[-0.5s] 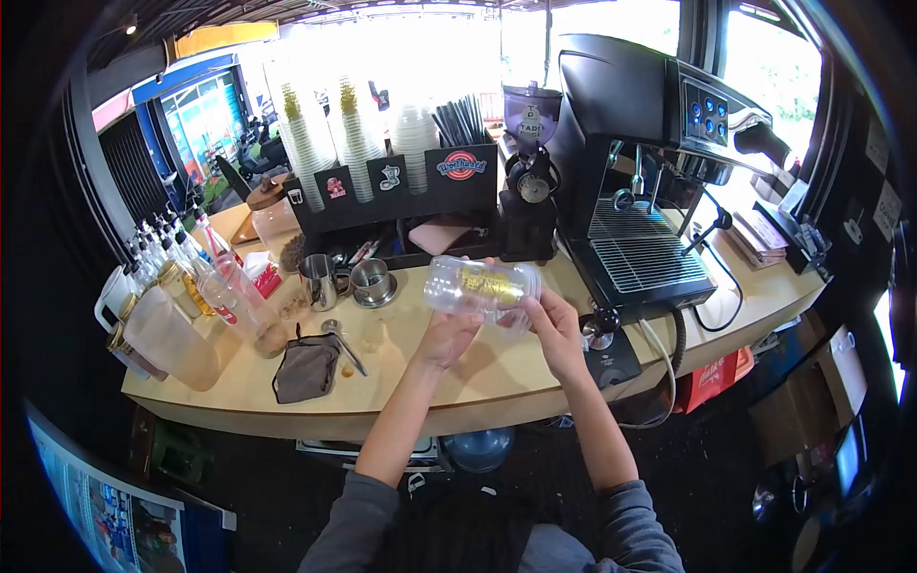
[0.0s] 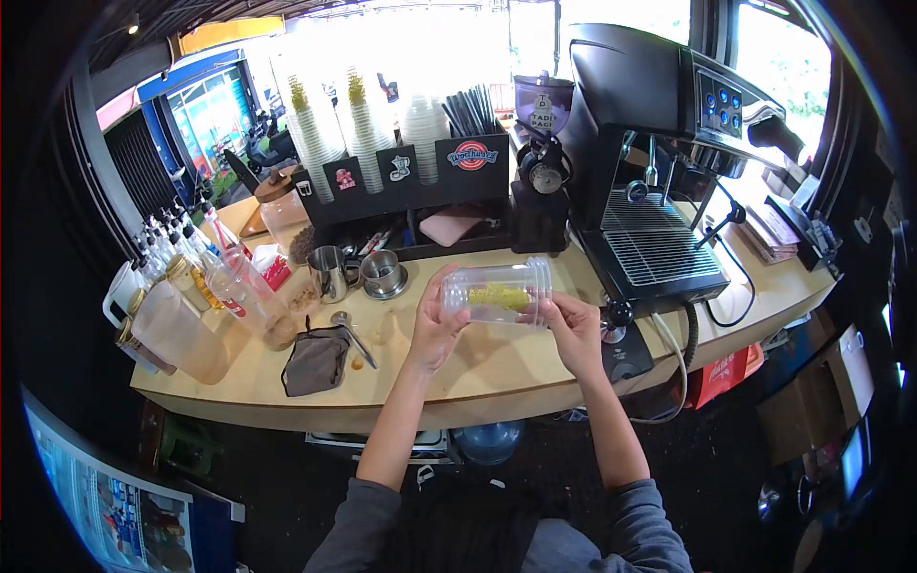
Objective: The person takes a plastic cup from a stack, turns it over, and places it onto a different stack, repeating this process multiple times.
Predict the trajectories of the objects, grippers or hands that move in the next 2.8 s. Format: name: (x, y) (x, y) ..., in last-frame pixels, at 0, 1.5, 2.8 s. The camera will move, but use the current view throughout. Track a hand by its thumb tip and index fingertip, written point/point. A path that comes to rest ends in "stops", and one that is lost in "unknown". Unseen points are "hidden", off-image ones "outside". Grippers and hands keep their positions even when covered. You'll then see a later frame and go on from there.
short stack of clear plastic cups with yellow print: (496, 294) (371, 44) (349, 63)
left hand: (468, 308)/(456, 259) (324, 119)/(290, 99) (319, 91)/(297, 85)
right hand: (539, 297)/(527, 288) (348, 56)/(400, 5) (334, 83)/(365, 34)

